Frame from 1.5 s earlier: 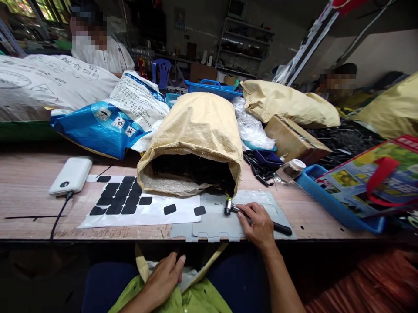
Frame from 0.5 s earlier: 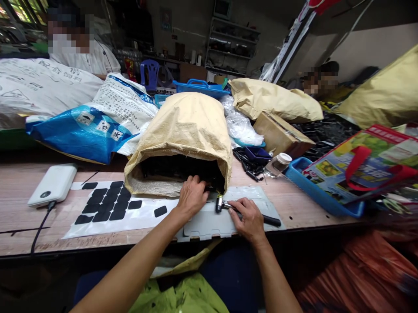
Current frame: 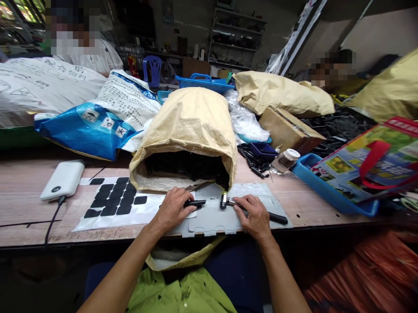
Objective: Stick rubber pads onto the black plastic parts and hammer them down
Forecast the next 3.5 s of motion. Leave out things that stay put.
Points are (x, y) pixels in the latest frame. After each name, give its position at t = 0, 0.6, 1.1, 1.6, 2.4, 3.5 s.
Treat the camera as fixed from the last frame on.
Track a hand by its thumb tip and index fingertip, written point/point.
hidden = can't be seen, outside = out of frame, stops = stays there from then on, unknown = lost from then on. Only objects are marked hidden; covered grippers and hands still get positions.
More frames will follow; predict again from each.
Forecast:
small hammer with black handle: (253, 210) (224, 218) (219, 219) (231, 218) (244, 211) (245, 210)
left hand: (195, 206)/(193, 203) (193, 207)/(193, 202) (193, 206)/(191, 202) (192, 205)/(191, 201) (190, 206)/(192, 204) (202, 257)/(194, 269)
right hand: (237, 205)/(234, 199) (216, 209)/(208, 197) (208, 212)/(196, 199) (219, 209)/(211, 197) (229, 202)/(225, 195) (229, 202)/(226, 195)

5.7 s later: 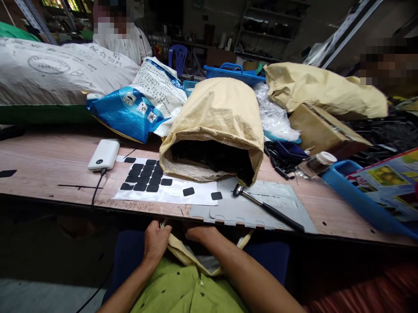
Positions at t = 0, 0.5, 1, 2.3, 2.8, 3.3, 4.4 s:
yellow woven sack with white lining: (202, 254) (201, 252) (202, 250) (206, 252) (206, 252) (210, 253) (209, 245)
left hand: (167, 225)/(163, 229) (163, 230)/(164, 230) (163, 224)/(163, 231) (162, 229)/(162, 230) (161, 232)/(163, 226) (174, 259)/(186, 250) (187, 221)/(191, 212)

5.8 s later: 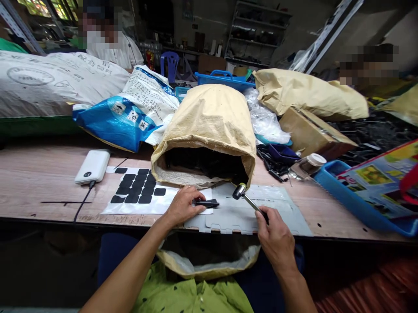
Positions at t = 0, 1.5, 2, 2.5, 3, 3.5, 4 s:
small hammer with black handle: (262, 214) (225, 230) (229, 235) (268, 218) (265, 213) stops
black plastic part: (206, 203) (204, 204) (204, 205) (206, 204) (213, 252) hidden hidden
left hand: (204, 208)/(205, 202) (204, 209)/(206, 202) (203, 208)/(206, 203) (206, 208)/(205, 202) (210, 254)/(210, 253) (209, 221)/(208, 221) (186, 171)/(183, 170)
right hand: (256, 213)/(256, 211) (220, 234)/(217, 211) (226, 234)/(221, 212) (260, 214)/(253, 204) stops

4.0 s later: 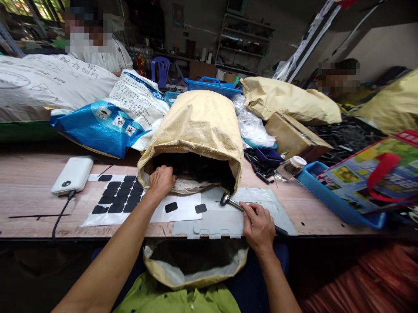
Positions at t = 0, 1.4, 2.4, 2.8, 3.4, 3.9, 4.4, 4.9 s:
small hammer with black handle: (252, 215) (232, 235) (253, 214) stops
black plastic part: hidden (198, 209) (215, 261) hidden hidden hidden hidden hidden
black plastic part: hidden hidden hidden hidden hidden (167, 173) (196, 207) (196, 207)
left hand: (175, 176)/(172, 175) (201, 213)/(203, 208) (216, 264)/(218, 260) (197, 256)/(192, 263) (183, 185)/(183, 183) (164, 176)/(165, 172) (197, 210)/(203, 199) (199, 208)/(199, 204)
right hand: (247, 212)/(241, 203) (228, 233)/(222, 216) (245, 210)/(240, 202) stops

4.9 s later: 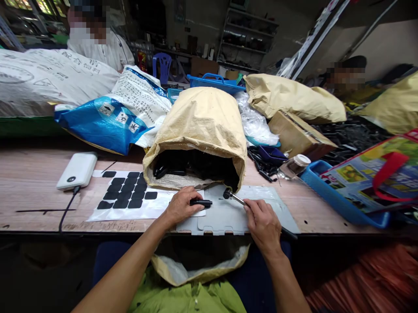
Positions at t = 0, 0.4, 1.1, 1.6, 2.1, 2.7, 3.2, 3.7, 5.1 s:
small hammer with black handle: (257, 212) (236, 218) (242, 220) (253, 210) (252, 210) (253, 211) (253, 211) (253, 211) (231, 222)
black plastic part: hidden hidden hidden hidden hidden hidden hidden (196, 193) (198, 204)
left hand: (203, 205)/(203, 201) (202, 206)/(204, 201) (202, 205)/(203, 202) (198, 209)/(200, 204) (201, 218)/(203, 212) (199, 267)/(200, 258) (170, 163)/(169, 162) (199, 194)/(201, 183) (203, 208)/(204, 205)
right hand: (247, 206)/(243, 200) (230, 213)/(224, 202) (236, 214)/(231, 204) (245, 206)/(241, 201) (243, 206)/(241, 200) (244, 206)/(241, 200) (244, 207)/(241, 201) (244, 207)/(241, 200) (224, 217)/(218, 206)

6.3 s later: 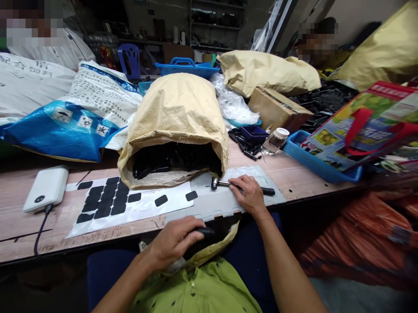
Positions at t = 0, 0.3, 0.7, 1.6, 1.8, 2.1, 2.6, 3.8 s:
small hammer with black handle: (243, 188) (243, 187) (244, 188) (244, 187) (244, 188) (230, 192) (226, 199) (240, 187)
black plastic part: (202, 232) (193, 245) hidden hidden hidden hidden hidden hidden
black plastic part: hidden hidden hidden (195, 197) (195, 196) (194, 196) (194, 196) (206, 223)
left hand: (200, 231)/(205, 229) (193, 247)/(193, 247) (174, 192)/(173, 194) (197, 198)/(197, 194) (196, 198)/(195, 194) (196, 198)/(195, 194) (196, 198)/(194, 195) (203, 226)/(204, 224)
right hand: (232, 185)/(230, 181) (232, 185)/(230, 181) (232, 185)/(231, 181) (232, 185)/(230, 181) (232, 185)/(231, 183) (223, 190)/(217, 183) (217, 197)/(209, 189) (229, 185)/(226, 182)

